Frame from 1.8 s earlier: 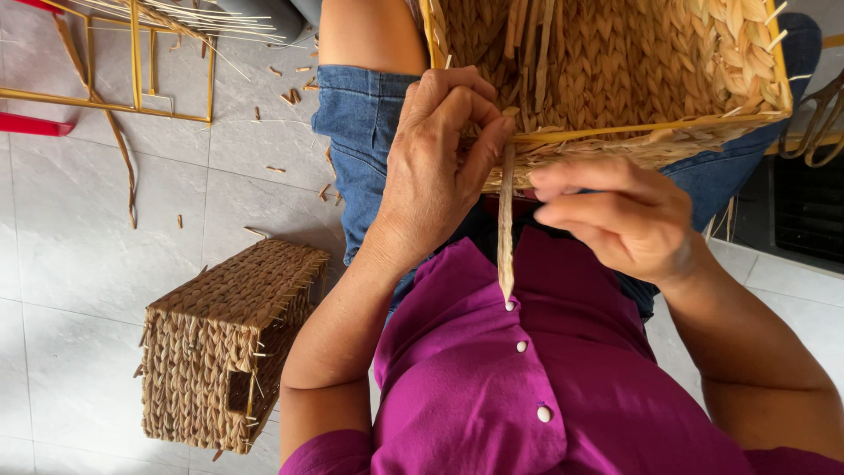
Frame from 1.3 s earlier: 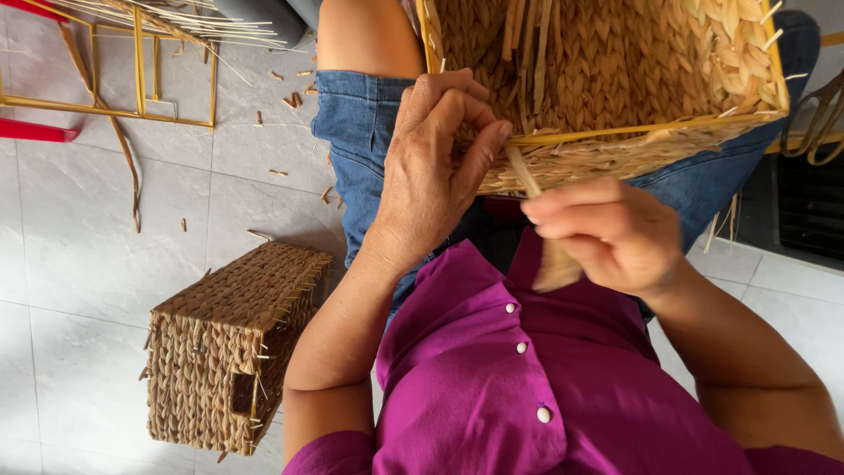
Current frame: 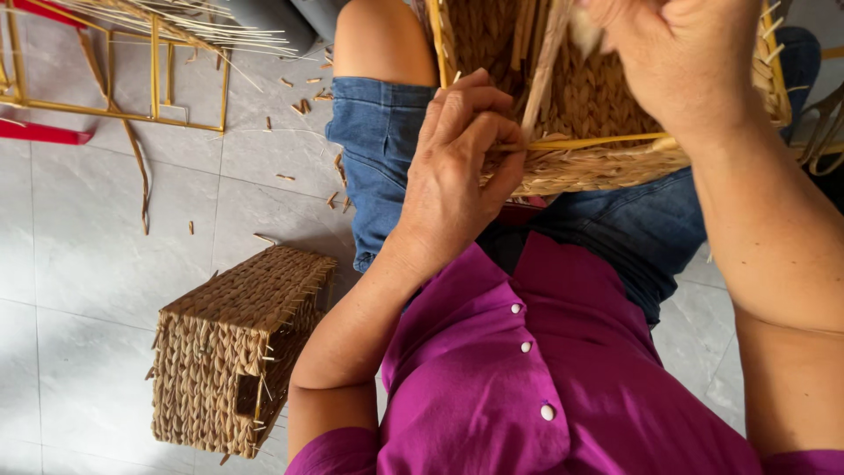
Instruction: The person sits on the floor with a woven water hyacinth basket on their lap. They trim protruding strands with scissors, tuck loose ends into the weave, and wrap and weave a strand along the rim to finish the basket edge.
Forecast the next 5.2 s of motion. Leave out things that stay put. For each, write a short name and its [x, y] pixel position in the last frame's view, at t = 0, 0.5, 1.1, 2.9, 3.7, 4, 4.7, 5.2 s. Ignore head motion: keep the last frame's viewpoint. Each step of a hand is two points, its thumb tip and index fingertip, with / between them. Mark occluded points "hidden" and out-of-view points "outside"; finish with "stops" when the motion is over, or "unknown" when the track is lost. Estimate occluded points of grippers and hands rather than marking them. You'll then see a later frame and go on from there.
woven basket with yellow wire rim: [604, 86] [608, 99] [625, 78] [620, 85] [623, 84] [620, 86] [619, 87] [601, 98]
long dried water hyacinth strand: [546, 63] [531, 90] [546, 91] [557, 56] [540, 76] [535, 77] [534, 101] [571, 226]
left hand: [512, 154]/[508, 137] [514, 163]/[507, 129] [524, 135]/[514, 126] [535, 125]/[529, 125] [534, 149]/[526, 127] [536, 137]/[526, 133] [530, 132]/[515, 130] [511, 143]/[498, 141]
right hand: outside/[582, 24] [542, 44]/[519, 49] [525, 162]/[548, 144] [596, 3]/[599, 17] [555, 31]/[529, 34] [552, 40]/[526, 41] [559, 141]/[571, 112] [613, 224]/[605, 210]

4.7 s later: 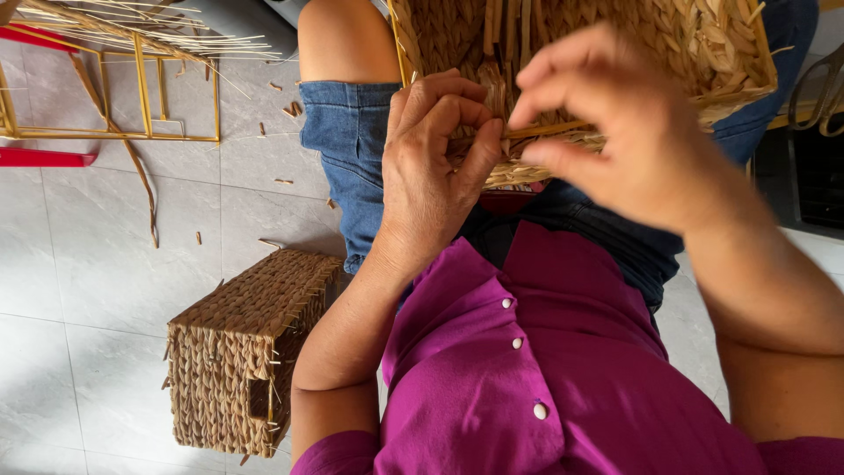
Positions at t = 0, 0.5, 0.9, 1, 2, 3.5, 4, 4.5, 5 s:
woven basket with yellow wire rim: [580, 74] [564, 86] [561, 80] [561, 83] [585, 66] [561, 86] [560, 85] [567, 84] [582, 69]
long dried water hyacinth strand: [496, 95] [545, 219] [610, 213] [590, 235] hidden [497, 101] [542, 215] [565, 239] [526, 53]
left hand: [495, 127]/[479, 126] [479, 139]/[465, 138] [479, 144]/[470, 125] [479, 156]/[488, 136] [505, 125]/[503, 124] [476, 134]/[472, 132] [477, 129]/[471, 131] [490, 146]/[499, 136] [516, 132]/[504, 128]
right hand: [524, 134]/[530, 105] [584, 215]/[572, 203] [545, 209]/[538, 194] [549, 235]/[543, 217] unknown

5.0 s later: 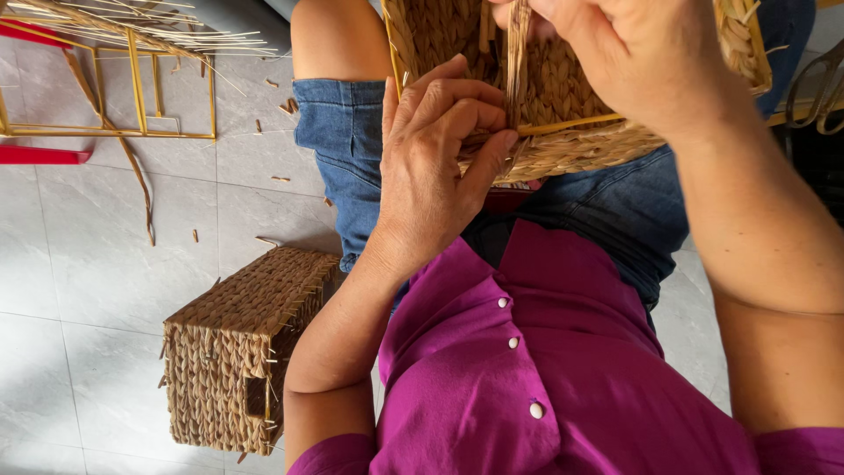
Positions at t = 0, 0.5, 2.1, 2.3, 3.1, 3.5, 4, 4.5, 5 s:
woven basket with yellow wire rim: [575, 73] [575, 81] [577, 73] [580, 70] [558, 92] [563, 87] [555, 86] stops
long dried water hyacinth strand: [518, 55] [520, 84] hidden [531, 118] [555, 134] [559, 65] [557, 70] [555, 74] [546, 68]
left hand: [509, 135]/[496, 131] [503, 153]/[493, 136] [503, 137]/[515, 109] [520, 134]/[530, 110] [477, 154]/[477, 131] [493, 141]/[491, 117] [481, 143]/[474, 124] [469, 143]/[463, 125] [458, 107]/[461, 116]
right hand: [539, 12]/[537, 10] [532, 34]/[516, 34] unknown

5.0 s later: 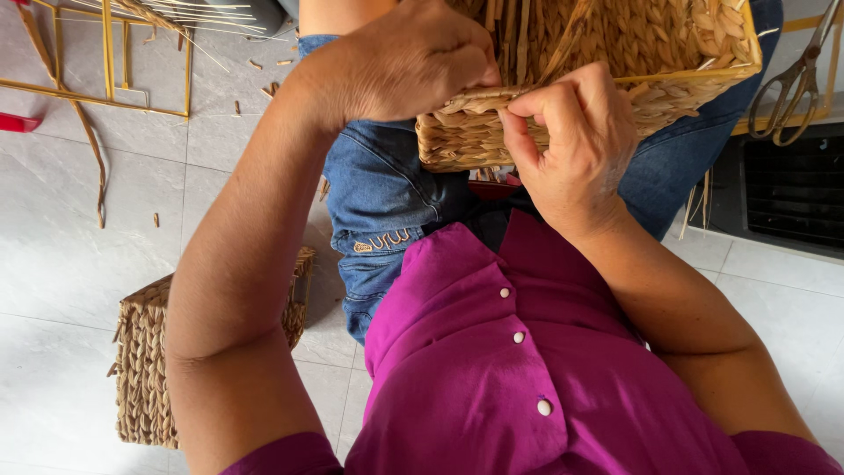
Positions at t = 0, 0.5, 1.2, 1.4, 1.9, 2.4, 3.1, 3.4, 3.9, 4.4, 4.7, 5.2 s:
long dried water hyacinth strand: [567, 40] [572, 35] [611, 36] [598, 39] [594, 50] [604, 58] [610, 56] [616, 58] [620, 58] [621, 60] [614, 61] [621, 63]
left hand: [477, 72]/[476, 85] [488, 85]/[501, 82] [496, 84]/[497, 78] [487, 80]/[485, 75] [471, 83]/[469, 82] [473, 135]/[491, 77] [477, 127]/[489, 87] [471, 119]/[483, 92] [466, 122]/[494, 93] [476, 114]/[504, 90] [476, 73]/[485, 87] [508, 99]/[514, 92]
right hand: [514, 105]/[529, 116] [511, 103]/[522, 111] [546, 113]/[582, 75] [571, 111]/[590, 85] [507, 124]/[507, 106] [532, 116]/[522, 87] [545, 107]/[538, 102] [537, 113]/[532, 114] [542, 114]/[543, 107] [534, 113]/[537, 112] [525, 115]/[535, 113] [524, 116]/[541, 117]

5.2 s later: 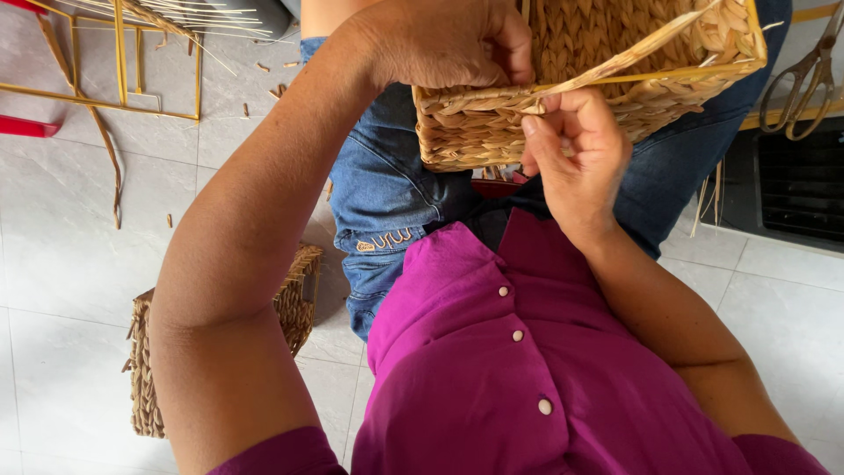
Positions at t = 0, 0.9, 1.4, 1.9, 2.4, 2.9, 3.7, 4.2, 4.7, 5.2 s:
woven basket with yellow wire rim: [578, 58] [575, 61] [585, 56] [590, 61] [575, 72] [579, 73] [577, 69] [579, 58] [608, 38] [610, 40]
long dried water hyacinth strand: [625, 57] [623, 59] [636, 63] [645, 58] [630, 97] [638, 97] [632, 102] [621, 116] [658, 11] [665, 11]
left hand: [510, 96]/[517, 88] [501, 99]/[502, 92] [494, 74]/[521, 63] [479, 125]/[483, 83] [471, 132]/[485, 90] [424, 99]/[431, 42] [491, 113]/[513, 72] [509, 99]/[515, 77] [511, 60]/[524, 30] [512, 78]/[534, 25]
right hand: [528, 113]/[544, 114] [528, 118]/[544, 113] [574, 119]/[580, 116] [584, 45]/[573, 25] [526, 97]/[518, 99] [544, 89]/[534, 95] [547, 86]/[537, 96] [638, 47]/[622, 40] [591, 82]/[599, 62] [560, 54]/[580, 61]

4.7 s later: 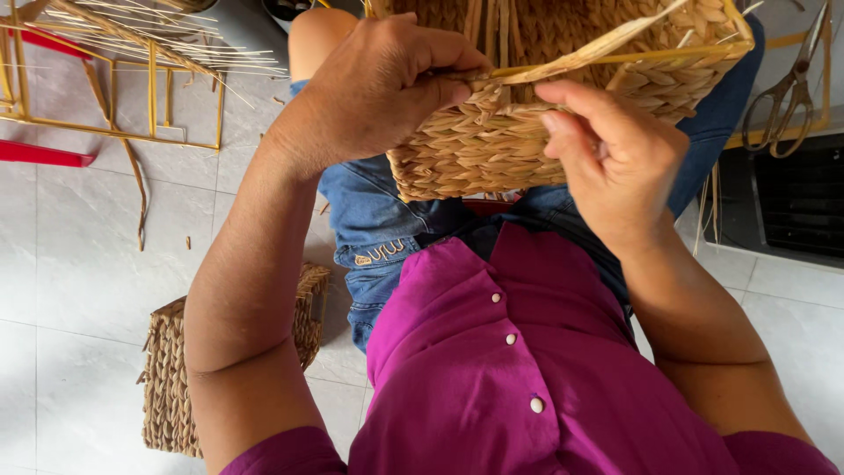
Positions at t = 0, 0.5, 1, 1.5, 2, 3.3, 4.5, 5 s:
woven basket with yellow wire rim: [554, 73] [559, 74] [559, 72] [558, 74] [556, 72] [528, 28] [561, 78] [561, 80]
long dried water hyacinth strand: [593, 50] [604, 49] [610, 50] [612, 55] [607, 55] [604, 23] [614, 69] [611, 74]
left hand: [472, 93]/[483, 67] [476, 108]/[493, 63] [490, 111]/[490, 71] [484, 108]/[481, 75] [486, 107]/[470, 77] [528, 79]/[522, 44] [475, 107]/[491, 74] [495, 121]/[503, 69]
right hand: [546, 109]/[550, 93] [521, 86]/[535, 92] [529, 86]/[540, 94] [528, 94]/[537, 109] [522, 90]/[530, 98] [563, 76]/[564, 77] [540, 90]/[548, 97] [549, 102]/[555, 92]

